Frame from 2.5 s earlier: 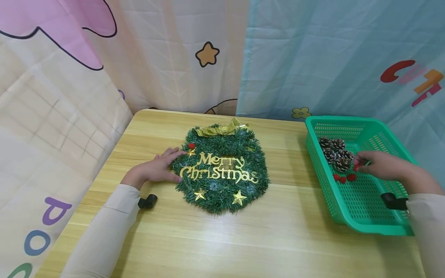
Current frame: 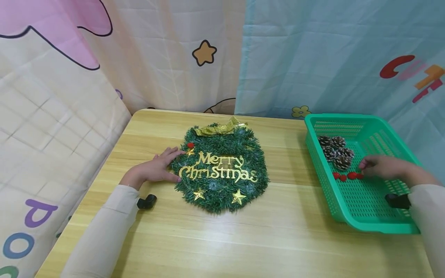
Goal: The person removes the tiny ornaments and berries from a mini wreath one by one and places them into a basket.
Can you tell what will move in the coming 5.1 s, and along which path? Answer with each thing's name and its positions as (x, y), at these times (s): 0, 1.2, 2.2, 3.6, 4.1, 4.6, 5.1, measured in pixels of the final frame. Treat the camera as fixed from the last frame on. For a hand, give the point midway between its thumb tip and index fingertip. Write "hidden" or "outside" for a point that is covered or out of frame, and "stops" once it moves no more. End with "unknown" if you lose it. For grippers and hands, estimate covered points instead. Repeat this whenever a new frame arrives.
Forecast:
right hand: (363, 173) (346, 160) (288, 156) (227, 155) (218, 152) (213, 151) (208, 147)

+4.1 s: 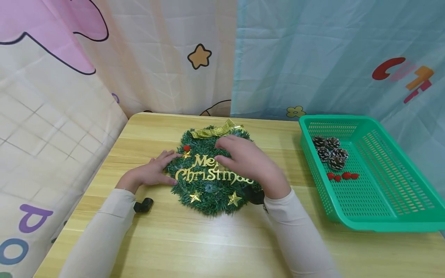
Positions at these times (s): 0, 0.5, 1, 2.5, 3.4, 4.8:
right hand: (213, 154) (208, 154) (204, 150) (187, 141) (183, 141) (182, 148)

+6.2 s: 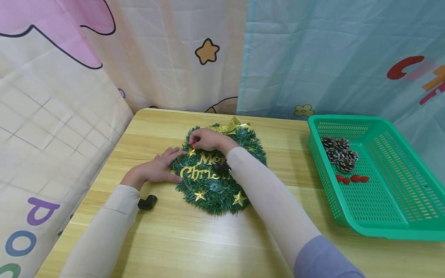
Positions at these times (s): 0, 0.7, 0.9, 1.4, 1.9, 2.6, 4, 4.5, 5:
small red berry: (192, 144) (193, 144) (193, 143) (193, 141) (196, 141) (202, 143) (219, 153) (228, 157) (238, 157)
right hand: (190, 146) (190, 143) (190, 143) (189, 141) (192, 142) (199, 143) (218, 154) (226, 158) (236, 159)

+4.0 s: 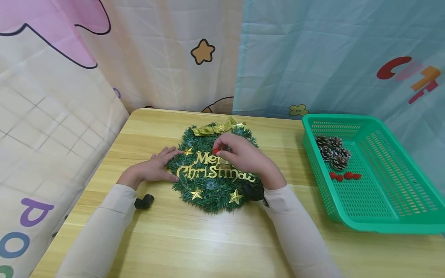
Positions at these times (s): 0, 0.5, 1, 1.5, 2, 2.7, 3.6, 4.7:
small red berry: (216, 152) (224, 155) (234, 155) (246, 157) (264, 158) (292, 157) (324, 152) (348, 158)
right hand: (214, 153) (222, 157) (232, 158) (245, 160) (264, 161) (293, 161) (325, 154) (349, 158)

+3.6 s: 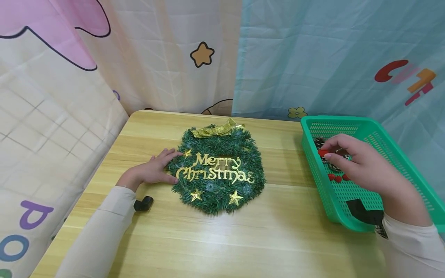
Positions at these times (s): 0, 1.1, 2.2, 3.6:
small red berry: (323, 153) (346, 160) (349, 174) (345, 184)
right hand: (324, 155) (347, 160) (349, 174) (346, 183)

